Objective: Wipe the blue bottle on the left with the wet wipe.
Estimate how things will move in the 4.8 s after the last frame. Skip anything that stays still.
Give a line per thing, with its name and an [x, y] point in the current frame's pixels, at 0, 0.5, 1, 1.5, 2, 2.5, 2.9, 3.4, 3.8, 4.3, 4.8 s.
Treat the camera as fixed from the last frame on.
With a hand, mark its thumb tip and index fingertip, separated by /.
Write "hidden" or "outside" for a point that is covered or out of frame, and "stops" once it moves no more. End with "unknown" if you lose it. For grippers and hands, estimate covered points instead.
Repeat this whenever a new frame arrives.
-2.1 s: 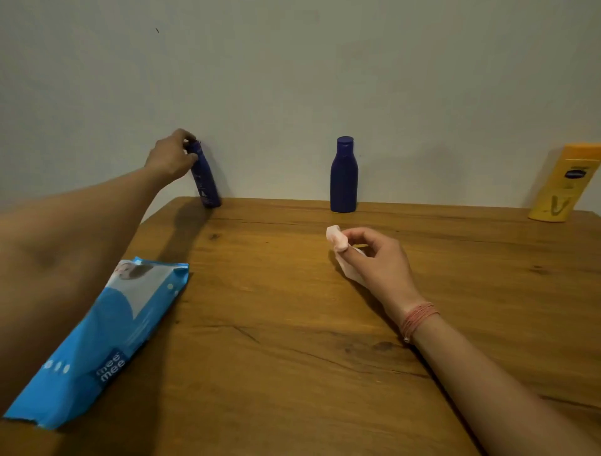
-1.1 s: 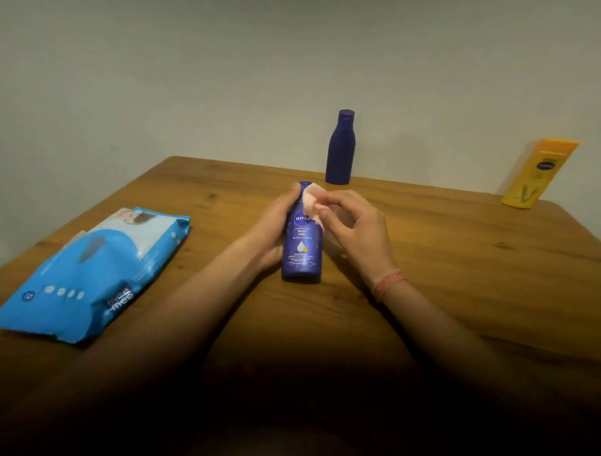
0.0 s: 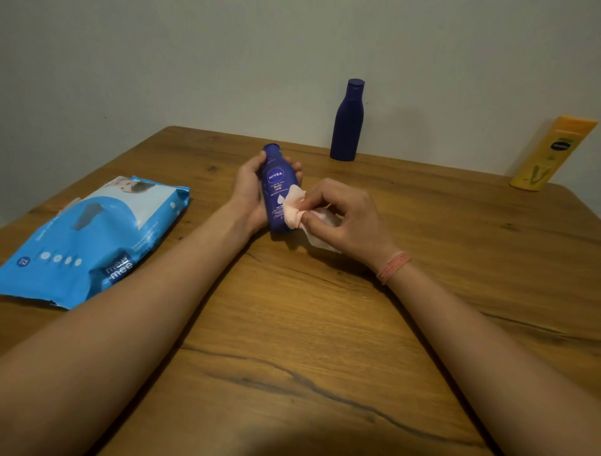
blue Nivea lotion bottle: [278, 188] [303, 179] [320, 213] [307, 207] [319, 201] [323, 218] [312, 202] [315, 199] [315, 199] [322, 192] [307, 184]
white wet wipe: [299, 212] [290, 207] [310, 178] [323, 163] [340, 159] [356, 188] [350, 208] [343, 212] [348, 212] [339, 188] [310, 209]
left hand: [274, 150]/[294, 161] [298, 157]/[320, 159] [316, 168]/[339, 169] [320, 155]/[339, 173] [342, 188]/[333, 156] [352, 205]/[341, 155] [320, 214]/[329, 163] [323, 207]/[329, 163] [318, 200]/[322, 168] [338, 198]/[342, 166] [302, 150]/[334, 162]
right hand: [302, 216]/[304, 206] [301, 214]/[298, 204] [326, 185]/[316, 170] [333, 179]/[328, 155] [349, 170]/[351, 146] [352, 170]/[345, 158] [354, 174]/[346, 170] [352, 179]/[348, 172] [361, 180]/[357, 161] [356, 164]/[352, 154] [317, 186]/[313, 154]

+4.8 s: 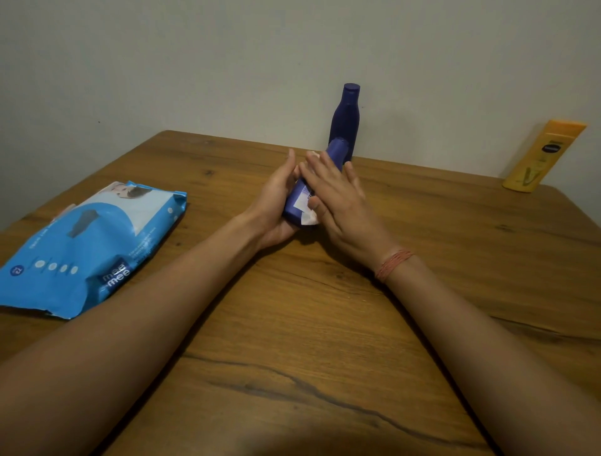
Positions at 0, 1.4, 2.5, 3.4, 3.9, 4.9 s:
blue Nivea lotion bottle: [305, 188] [302, 147] [308, 151] [322, 204] [319, 200] [284, 191]
white wet wipe: [309, 212] [309, 155] [332, 170] [325, 179] [323, 189] [312, 190]
left hand: [300, 154]/[332, 165] [310, 164]/[321, 165] [310, 166]/[328, 165] [317, 171]/[328, 165] [320, 170]/[332, 165] [281, 150]/[279, 160]
right hand: [316, 190]/[311, 158] [292, 195]/[301, 155] [298, 200]/[303, 158] [309, 187]/[323, 150] [304, 190]/[323, 147] [313, 198]/[315, 153]

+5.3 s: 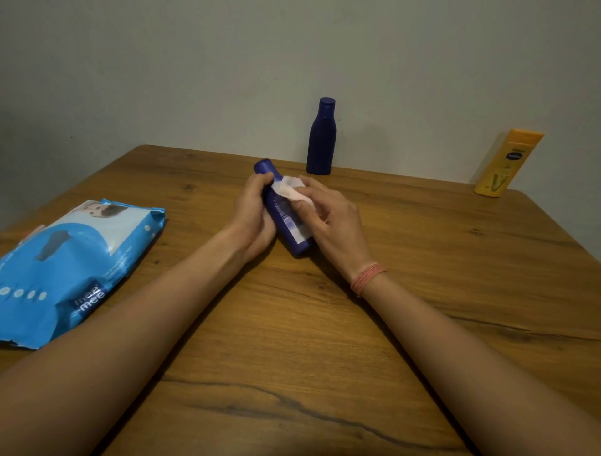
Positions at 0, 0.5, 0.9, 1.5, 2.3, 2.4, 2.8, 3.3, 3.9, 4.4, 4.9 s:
blue Nivea lotion bottle: [285, 211] [307, 219] [283, 191] [302, 188] [294, 198] [317, 197] [298, 199] [293, 200] [308, 179] [299, 188] [302, 196]
white wet wipe: [291, 189] [303, 194] [295, 203] [341, 186] [307, 189] [342, 188] [314, 190] [307, 194] [368, 185] [341, 191] [342, 197]
left hand: [276, 175]/[285, 176] [295, 185]/[302, 176] [282, 178]/[280, 167] [291, 191]/[283, 182] [306, 213]/[310, 176] [304, 213]/[308, 174] [308, 213]/[313, 177] [308, 214]/[313, 175] [268, 168]/[282, 178] [271, 170]/[281, 186] [275, 173]/[282, 192]
right hand: [300, 201]/[293, 185] [311, 196]/[307, 178] [306, 201]/[305, 192] [347, 188]/[345, 180] [321, 193]/[319, 183] [352, 187]/[349, 179] [320, 192]/[317, 181] [319, 193]/[315, 181] [375, 176]/[367, 169] [340, 185]/[332, 169] [341, 198]/[337, 174]

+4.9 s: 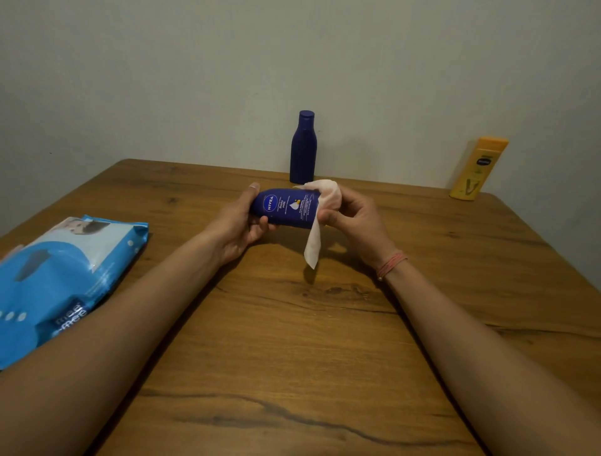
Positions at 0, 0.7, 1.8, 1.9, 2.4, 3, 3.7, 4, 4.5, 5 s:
blue Nivea lotion bottle: [285, 207] [281, 209] [284, 212] [282, 211] [292, 211] [269, 205] [294, 242] [298, 242] [271, 214] [285, 205]
white wet wipe: [322, 207] [322, 212] [322, 213] [323, 214] [316, 206] [284, 200] [311, 222] [310, 217] [283, 210] [302, 207]
left hand: [257, 186]/[265, 203] [253, 180]/[256, 190] [258, 181]/[254, 189] [256, 180]/[254, 188] [267, 183]/[273, 184] [260, 178]/[266, 186] [281, 190]/[296, 191] [284, 191]/[295, 182] [269, 183]/[272, 184] [270, 196]/[275, 179]
right hand: [321, 208]/[316, 185] [319, 203]/[316, 195] [315, 209]/[312, 202] [312, 213]/[310, 205] [305, 210]/[304, 194] [287, 225]/[284, 188] [276, 233]/[273, 223] [275, 234]/[274, 226] [262, 244]/[270, 200] [287, 232]/[286, 194]

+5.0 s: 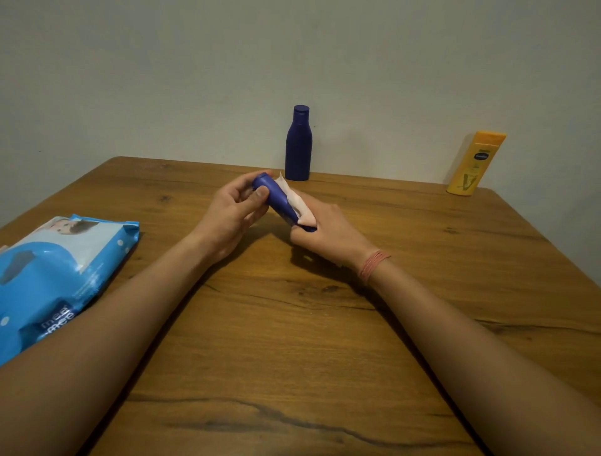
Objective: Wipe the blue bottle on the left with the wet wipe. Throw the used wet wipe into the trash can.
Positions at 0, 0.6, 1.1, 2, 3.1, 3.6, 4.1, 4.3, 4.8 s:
blue Nivea lotion bottle: [280, 201] [269, 206] [278, 211] [274, 241] [164, 129] [150, 132] stops
white wet wipe: [298, 204] [275, 185] [293, 192] [274, 208] [289, 206] [286, 207] [285, 207] [285, 212] [278, 212]
left hand: [264, 192]/[269, 176] [257, 179]/[253, 185] [248, 179]/[250, 181] [277, 200]/[288, 194] [150, 105]/[165, 94] [131, 106]/[146, 96] [131, 106]/[147, 89] [130, 106]/[145, 88] [166, 112]/[177, 100]
right hand: [282, 229]/[280, 190] [288, 213]/[286, 182] [308, 207]/[299, 186] [294, 209]/[283, 194] [299, 203]/[290, 194] [295, 204]/[286, 195] [293, 205]/[285, 195] [294, 207]/[286, 194] [284, 217]/[280, 191]

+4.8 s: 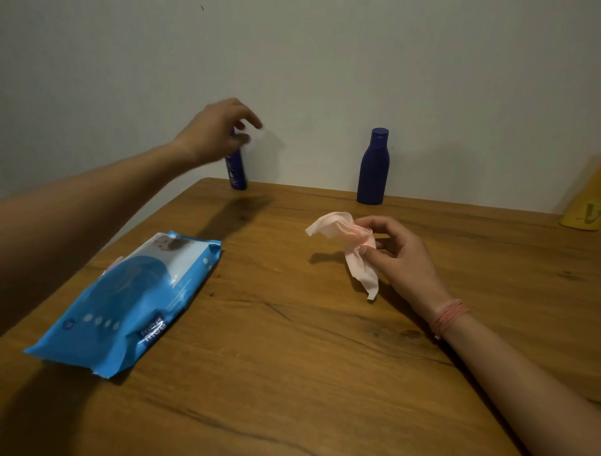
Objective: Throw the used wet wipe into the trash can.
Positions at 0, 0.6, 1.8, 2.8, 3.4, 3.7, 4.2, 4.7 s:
white wet wipe: [353, 241] [254, 257] [120, 289] [81, 254] outside outside outside outside
left hand: [251, 140]/[262, 129] [242, 241]/[246, 228] [100, 279]/[108, 263] [58, 251]/[54, 229] outside outside outside outside
right hand: [358, 247]/[356, 219] [245, 277]/[246, 247] [119, 284]/[125, 285] [66, 244]/[63, 233] outside outside outside outside

